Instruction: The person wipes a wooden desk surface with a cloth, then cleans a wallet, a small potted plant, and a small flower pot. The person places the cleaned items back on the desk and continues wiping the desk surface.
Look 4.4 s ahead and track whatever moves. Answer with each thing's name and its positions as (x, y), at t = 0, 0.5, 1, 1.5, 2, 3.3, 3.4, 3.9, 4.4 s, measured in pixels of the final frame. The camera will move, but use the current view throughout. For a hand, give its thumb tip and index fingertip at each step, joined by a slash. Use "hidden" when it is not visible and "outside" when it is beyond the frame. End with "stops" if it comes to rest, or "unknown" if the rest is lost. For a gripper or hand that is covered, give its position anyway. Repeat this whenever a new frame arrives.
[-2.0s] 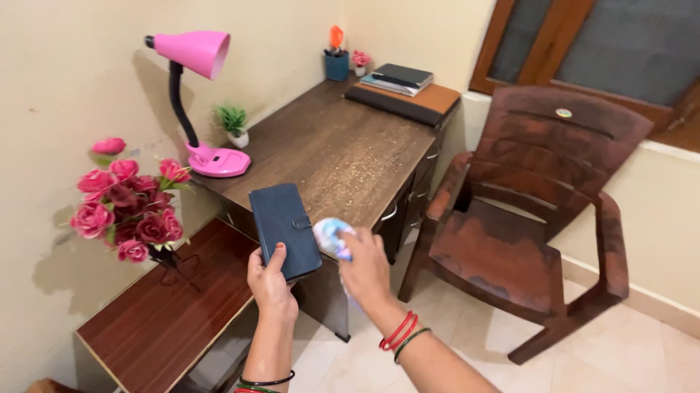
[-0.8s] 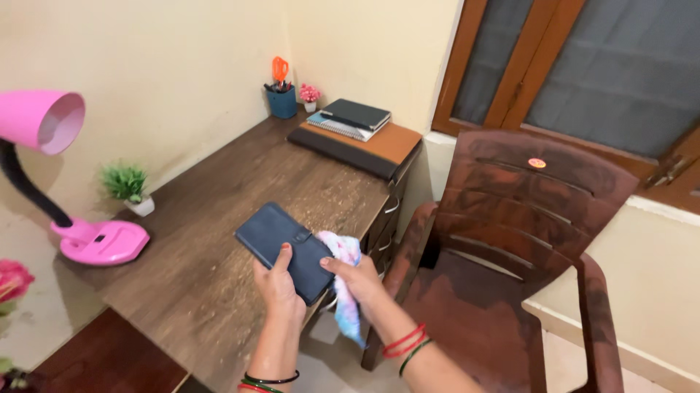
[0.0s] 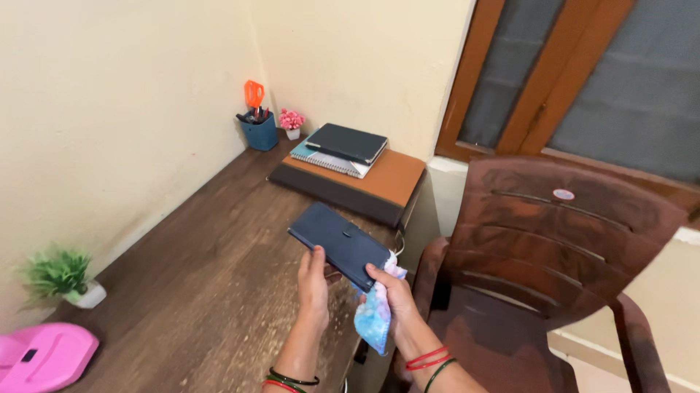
dark blue wallet: (339, 245) (360, 168) (354, 142) (357, 135) stops
blue and pink cloth: (376, 306) (384, 212) (374, 180) (371, 164) (373, 164) (350, 253) (354, 258) (348, 291) (327, 317)
left hand: (318, 250)/(328, 247) (357, 187)/(329, 172) (368, 167)/(344, 155) (359, 168)/(348, 150) (360, 169)/(354, 149) (344, 268)/(345, 253) (340, 274)/(341, 256) (327, 294)/(337, 276) (311, 310)/(317, 296)
right hand: (369, 266)/(368, 269) (380, 181)/(379, 184) (369, 153)/(371, 162) (370, 165)/(374, 149) (376, 170)/(379, 150) (361, 273)/(357, 256) (365, 275)/(361, 260) (357, 314)/(350, 295) (338, 337)/(330, 323)

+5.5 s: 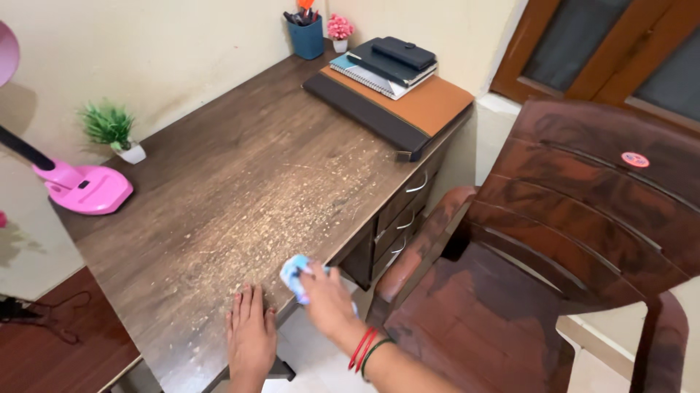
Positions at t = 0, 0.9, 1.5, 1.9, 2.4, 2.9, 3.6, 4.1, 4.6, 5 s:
blue and pink cloth: (295, 277) (217, 320) (176, 303) (179, 238) (174, 173) (178, 176) (178, 175) (171, 207) (217, 259) (224, 285)
small green plant in white pot: (114, 132) (114, 132) (114, 132) (114, 132) (114, 132) (118, 128) (111, 119) (83, 160) (127, 225) (148, 240)
left hand: (271, 310)/(255, 285) (189, 322)/(180, 307) (145, 277)/(154, 265) (153, 215)/(157, 207) (149, 176)/(132, 172) (154, 158)/(111, 151) (127, 128)/(115, 128) (130, 167)/(107, 166) (157, 224)/(163, 218) (174, 237)/(185, 230)
right hand: (307, 296)/(299, 278) (217, 314)/(211, 291) (160, 288)/(158, 272) (162, 200)/(159, 185) (160, 145)/(151, 133) (163, 153)/(158, 146) (170, 143)/(170, 145) (161, 164)/(155, 171) (217, 231)/(217, 233) (218, 258)/(230, 242)

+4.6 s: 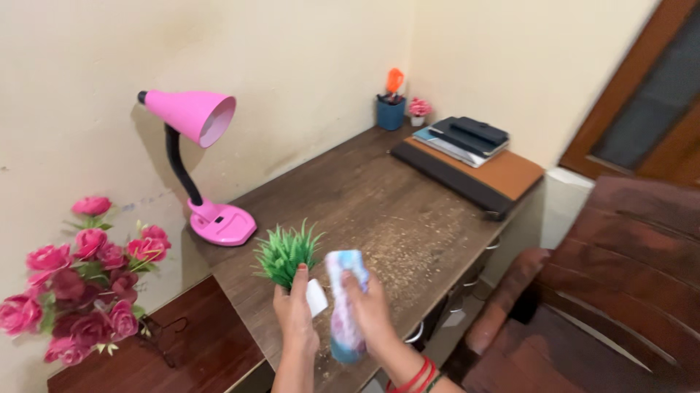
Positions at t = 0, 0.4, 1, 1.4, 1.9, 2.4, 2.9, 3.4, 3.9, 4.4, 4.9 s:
blue and pink cloth: (345, 303) (367, 326) (410, 315) (424, 324) (419, 345) (415, 326) (400, 358) (414, 342) (395, 322) (377, 338) (383, 355)
small green plant in white pot: (293, 267) (318, 280) (368, 275) (382, 271) (376, 274) (355, 278) (353, 276) (332, 290) (331, 291) (327, 288) (315, 293)
left hand: (302, 269)/(300, 264) (322, 280)/(324, 275) (367, 273)/(365, 263) (378, 268)/(383, 266) (369, 268)/(377, 271) (343, 273)/(363, 277) (365, 287)/(353, 274) (349, 290)/(326, 281) (325, 292)/(331, 284) (337, 291)/(340, 286) (311, 293)/(332, 290)
right hand: (347, 279)/(344, 280) (366, 301)/(370, 288) (412, 290)/(417, 279) (425, 301)/(424, 285) (416, 315)/(422, 299) (421, 316)/(433, 300) (405, 308)/(383, 310) (410, 321)/(407, 310) (407, 337)/(405, 307) (388, 361)/(376, 332) (389, 355)/(376, 337)

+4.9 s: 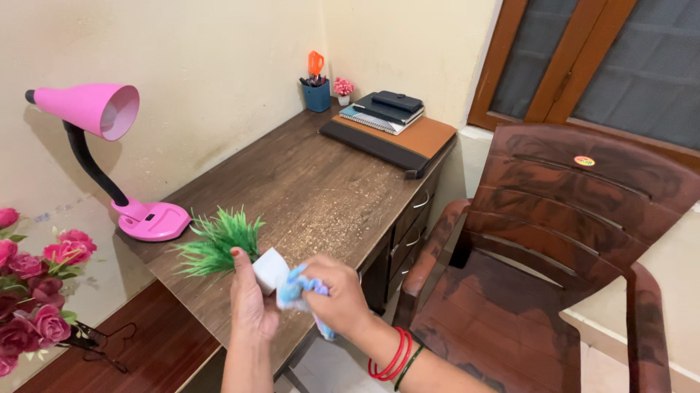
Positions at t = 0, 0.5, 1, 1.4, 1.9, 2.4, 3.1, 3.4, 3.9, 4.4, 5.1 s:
blue and pink cloth: (299, 290) (284, 269) (283, 301) (288, 288) (274, 280) (301, 274) (288, 236) (305, 213) (275, 232) (270, 262) (317, 247)
small green plant in white pot: (235, 251) (233, 252) (225, 255) (236, 249) (224, 251) (252, 241) (262, 283) (267, 281) (252, 273) (244, 249) (256, 259)
left hand: (236, 255)/(262, 254) (257, 256)/(268, 255) (219, 260)/(262, 252) (258, 263)/(276, 253) (252, 259)/(269, 251) (285, 269)/(272, 253) (268, 284)/(256, 262) (257, 279)/(247, 267) (261, 284)/(238, 263) (242, 271)/(239, 253) (281, 282)/(256, 260)
right hand: (305, 289)/(290, 276) (294, 287)/(282, 266) (288, 304)/(276, 295) (293, 297)/(277, 281) (292, 304)/(274, 278) (302, 246)/(283, 251) (292, 268)/(284, 234) (307, 230)/(297, 200) (290, 262)/(271, 232) (274, 290)/(249, 280) (319, 226)/(319, 212)

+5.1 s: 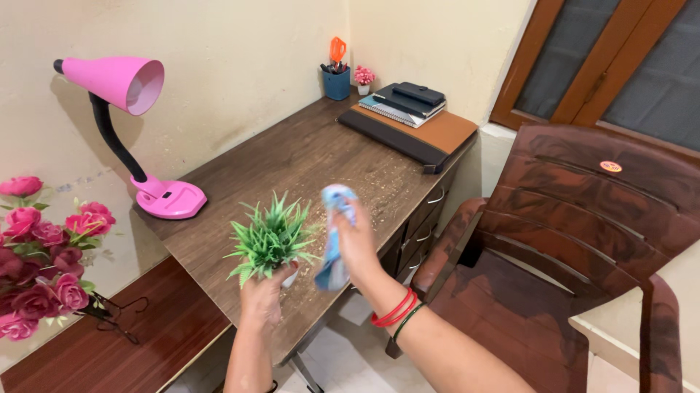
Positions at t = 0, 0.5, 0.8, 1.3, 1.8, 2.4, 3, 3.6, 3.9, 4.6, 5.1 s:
blue and pink cloth: (335, 235) (323, 185) (328, 273) (327, 207) (344, 222) (314, 252) (299, 230) (298, 230) (310, 253) (317, 256) (312, 268)
small green plant in white pot: (272, 243) (284, 265) (267, 266) (276, 234) (268, 236) (266, 218) (252, 224) (260, 212) (263, 219) (270, 221) (255, 225)
left hand: (295, 267)/(272, 244) (278, 272)/(267, 251) (255, 273)/(250, 250) (293, 261)/(281, 246) (285, 260)/(284, 250) (290, 237)/(292, 227) (265, 235)/(293, 223) (274, 225)/(295, 226) (263, 245)/(287, 227) (297, 249)/(297, 237) (280, 240)/(280, 243)
right hand: (338, 214)/(337, 200) (327, 210)/(316, 179) (319, 250)/(311, 248) (328, 222)/(326, 189) (353, 213)/(355, 187) (319, 225)/(300, 227) (303, 226)/(309, 211) (300, 243)/(304, 220) (312, 226)/(298, 224) (323, 232)/(307, 232) (320, 240)/(311, 239)

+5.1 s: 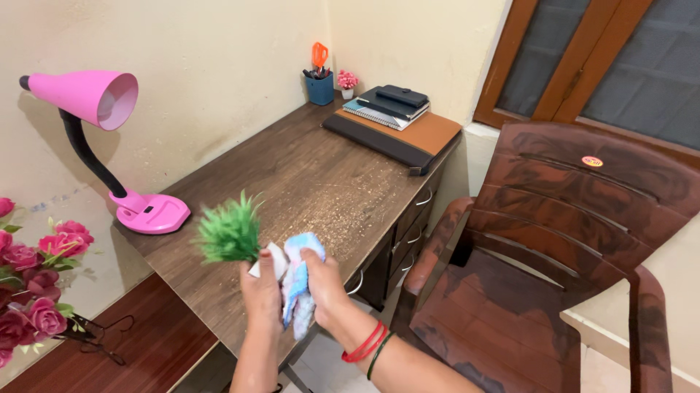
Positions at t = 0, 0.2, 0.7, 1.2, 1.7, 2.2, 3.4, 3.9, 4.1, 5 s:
blue and pink cloth: (299, 278) (281, 253) (300, 297) (298, 276) (300, 311) (292, 308) (304, 277) (288, 226) (281, 221) (248, 217)
small green plant in white pot: (238, 237) (242, 242) (238, 241) (239, 250) (238, 239) (229, 232) (249, 212) (243, 188) (238, 181) (196, 190)
left hand: (265, 251)/(266, 253) (252, 255)/(281, 246) (269, 270)/(267, 251) (262, 257)/(264, 259) (250, 262)/(265, 254) (262, 254)/(249, 246) (273, 227)/(258, 217) (260, 205)/(243, 202) (253, 197)/(239, 191) (210, 203)/(191, 197)
right hand: (306, 249)/(297, 249) (284, 261)/(294, 245) (298, 249)/(277, 261) (297, 263)/(303, 260) (298, 256)/(280, 263) (285, 261)/(274, 278) (281, 248)/(283, 219) (270, 197)/(270, 187) (261, 193)/(262, 183) (219, 195)/(215, 185)

